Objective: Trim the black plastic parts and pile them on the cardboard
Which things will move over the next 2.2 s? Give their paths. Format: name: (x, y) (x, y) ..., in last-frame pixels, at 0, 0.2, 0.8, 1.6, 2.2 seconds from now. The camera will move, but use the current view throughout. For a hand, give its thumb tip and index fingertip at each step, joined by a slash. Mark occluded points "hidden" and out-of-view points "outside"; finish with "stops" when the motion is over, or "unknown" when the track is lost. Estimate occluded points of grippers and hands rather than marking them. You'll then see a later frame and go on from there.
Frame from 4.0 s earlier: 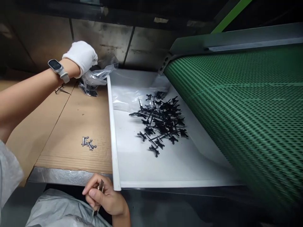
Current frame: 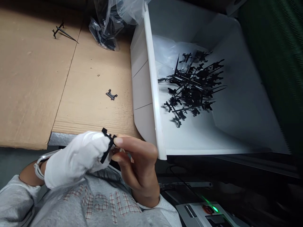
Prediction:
metal utility knife: (118, 150) (119, 150) (123, 143) (130, 134) (135, 135)
small black plastic bracket: (108, 144) (109, 144) (111, 140) (118, 128) (114, 130)
left hand: (108, 145)/(114, 155) (105, 146)/(115, 151) (109, 145)/(109, 150) (111, 127)/(113, 150) (116, 136)/(108, 138)
right hand: (105, 154)/(109, 138) (105, 153)/(110, 136) (110, 147)/(115, 130) (120, 134)/(120, 135) (117, 123)/(119, 129)

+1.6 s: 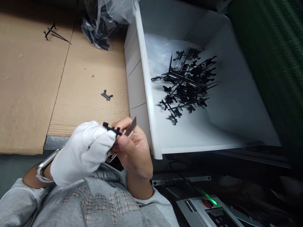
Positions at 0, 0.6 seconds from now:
left hand: (105, 129)/(108, 153) (111, 137)/(103, 140)
right hand: (112, 136)/(114, 137) (110, 124)/(114, 131)

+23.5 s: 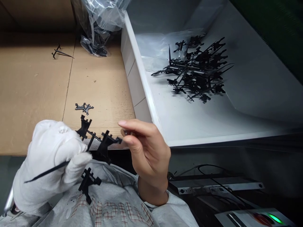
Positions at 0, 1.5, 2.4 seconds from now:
metal utility knife: (128, 133) (116, 152) hidden
black plastic sprue with attached parts: (89, 149) (88, 143) (89, 142)
left hand: (78, 143)/(70, 162) (73, 134)/(76, 153) (79, 133)/(78, 153)
right hand: (120, 137)/(115, 124) (108, 159)/(102, 145) (109, 156)/(100, 149)

